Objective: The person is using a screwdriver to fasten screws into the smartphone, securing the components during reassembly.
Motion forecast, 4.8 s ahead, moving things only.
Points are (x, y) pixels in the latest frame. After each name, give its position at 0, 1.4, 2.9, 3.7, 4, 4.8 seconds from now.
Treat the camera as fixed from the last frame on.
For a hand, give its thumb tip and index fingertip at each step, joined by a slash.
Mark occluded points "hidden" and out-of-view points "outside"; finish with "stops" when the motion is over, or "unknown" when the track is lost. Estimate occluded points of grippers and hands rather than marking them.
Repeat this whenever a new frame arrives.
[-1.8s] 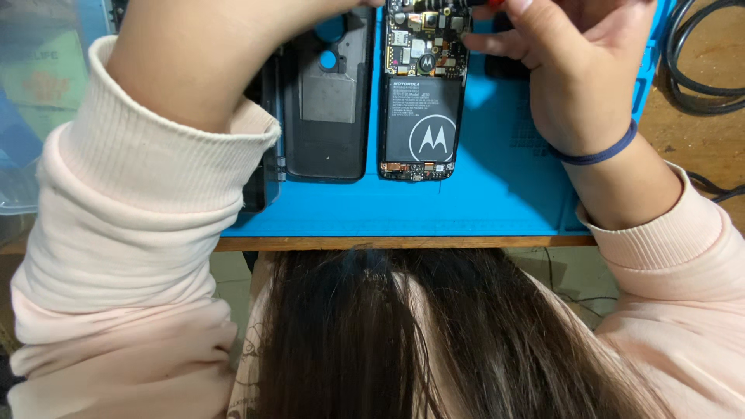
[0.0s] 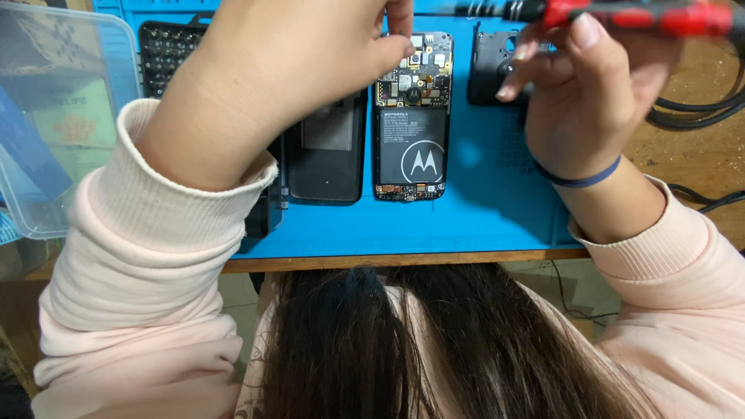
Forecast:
red and black precision screwdriver: (588, 15) (588, 74) (473, 220) (628, 152) (641, 118) (600, 110)
tiny metal screw: hidden hidden hidden (351, 40) (354, 46) (362, 79)
left hand: (388, 33)/(383, 30) (538, 124)/(525, 122) (412, 226)/(407, 223) (324, 49)/(337, 46) (312, 40)/(337, 46) (328, 65)/(354, 98)
right hand: (581, 28)/outside (511, 109)/(521, 99) (425, 232)/(427, 217) (647, 147)/(708, 122) (727, 154)/(709, 106) (695, 129)/outside

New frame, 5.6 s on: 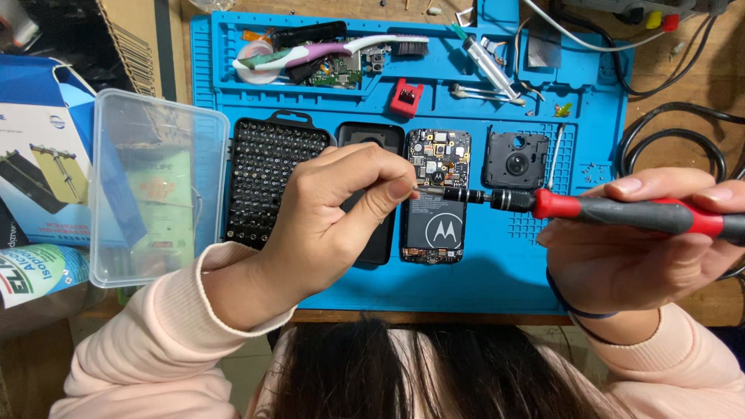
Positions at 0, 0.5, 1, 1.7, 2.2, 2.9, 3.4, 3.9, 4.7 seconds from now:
red and black precision screwdriver: (588, 209) (585, 207) (584, 209) (582, 228) (582, 223) (581, 183) (529, 138) (515, 124) (491, 141)
left hand: (409, 182)/(407, 200) (411, 183)/(407, 198) (411, 186)/(410, 201) (413, 186)/(408, 201) (400, 175)/(413, 192) (416, 220)/(414, 180) (405, 227)/(409, 172) (364, 280)/(382, 178) (396, 253)/(386, 176)
right hand: (709, 241)/(705, 204) (709, 240)/(705, 199) (709, 237)/(700, 202) (694, 280)/(707, 227) (678, 265)/(704, 222) (582, 192)/(603, 165) (513, 156)/(534, 110) (513, 139)/(546, 97) (481, 153)/(491, 120)

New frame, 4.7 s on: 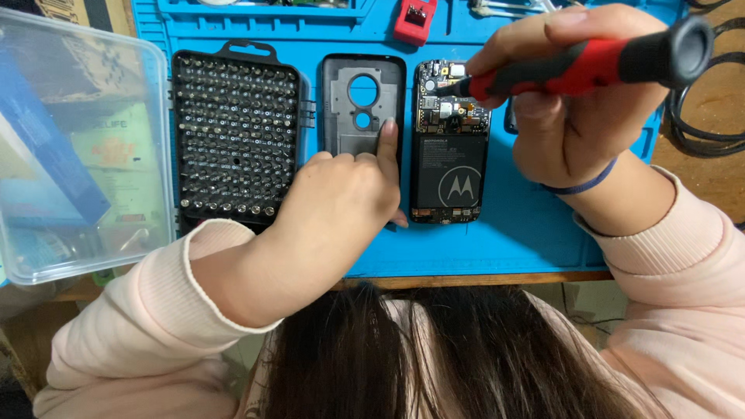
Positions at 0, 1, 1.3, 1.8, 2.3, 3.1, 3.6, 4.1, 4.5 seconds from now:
red and black precision screwdriver: (553, 70) (492, 31) (492, 33) (486, 44) (489, 38) (491, 46) (494, 70) hidden hidden
left hand: (403, 213)/(389, 123) (406, 212)/(396, 128) (405, 211)/(395, 128) (406, 213)/(394, 128) (408, 216)/(396, 126) (416, 204)/(401, 122) (434, 70)/(558, 3) (530, 38)/outside (546, 18)/outside
right hand: (535, 90)/(556, 37) (537, 5)/outside (531, 6)/outside (523, 35)/outside (530, 22)/outside (480, 46)/(538, 11) (448, 41)/(461, 31) (419, 73)/(469, 26) (450, 76)/outside

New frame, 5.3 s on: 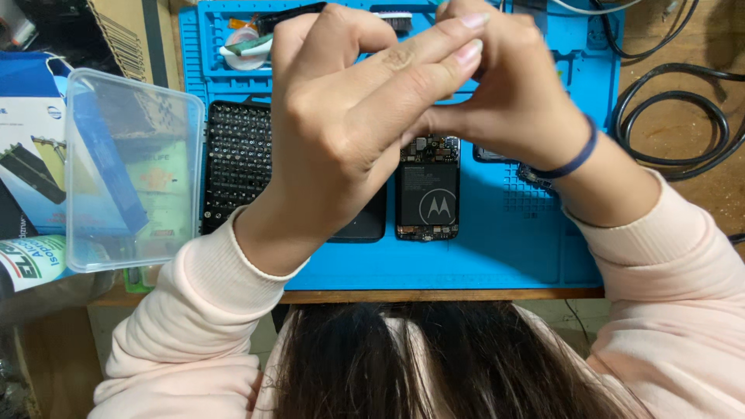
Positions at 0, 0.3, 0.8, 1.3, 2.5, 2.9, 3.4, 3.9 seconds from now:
red and black precision screwdriver: hidden hidden (455, 72) hidden (451, 88) hidden hidden hidden
left hand: (433, 60)/(468, 42) (417, 53)/(461, 38) (420, 50)/(452, 32) (428, 72)/(476, 46) (421, 64)/(445, 43) (405, 68)/(456, 53) (400, 71)/(458, 59) (405, 69)/(458, 63)
right hand: (392, 120)/(447, 71) (399, 107)/(423, 74) (396, 130)/(426, 52) (400, 134)/(397, 87) (387, 138)/(400, 75) (397, 109)/(409, 80) (395, 105)/(427, 87) (396, 112)/(421, 100)

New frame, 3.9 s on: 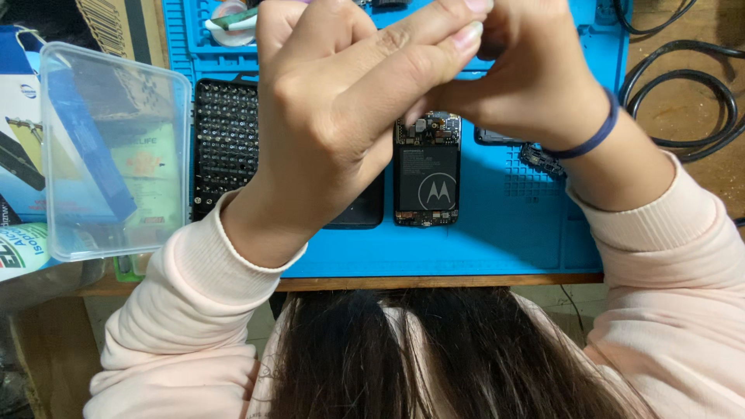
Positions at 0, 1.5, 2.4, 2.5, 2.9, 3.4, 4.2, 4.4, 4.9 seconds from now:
red and black precision screwdriver: hidden hidden (476, 301) (477, 303) (489, 256) (502, 204) (463, 156) (460, 155) (483, 144)
left hand: (405, 40)/(463, 32) (443, 81)/(450, 40) (415, 272)/(400, 276) (459, 294)/(422, 263) (408, 256)/(444, 258) (463, 240)/(396, 236) (470, 245)/(390, 243) (473, 248)/(391, 243) (471, 241)/(387, 242)

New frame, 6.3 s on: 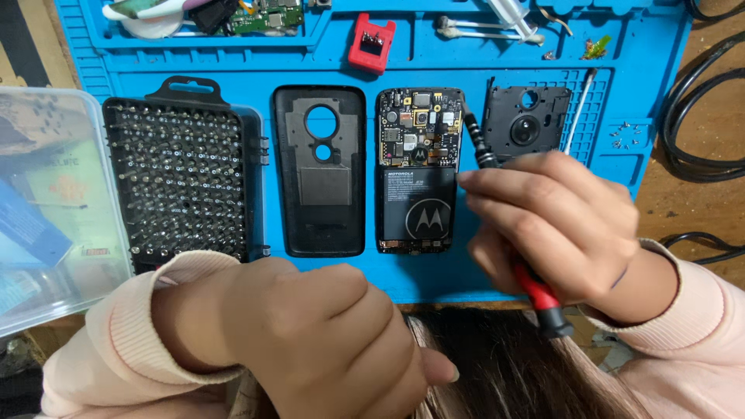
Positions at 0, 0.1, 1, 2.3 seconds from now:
red and black precision screwdriver: (510, 221) (509, 231) (541, 251) (480, 258)
left hand: (463, 368)/(356, 362) (464, 366)/(358, 361) (351, 318)/(395, 324) (384, 348)/(389, 327)
right hand: (475, 233)/(472, 201) (481, 231)/(475, 203) (509, 265)/(506, 227) (456, 273)/(468, 258)

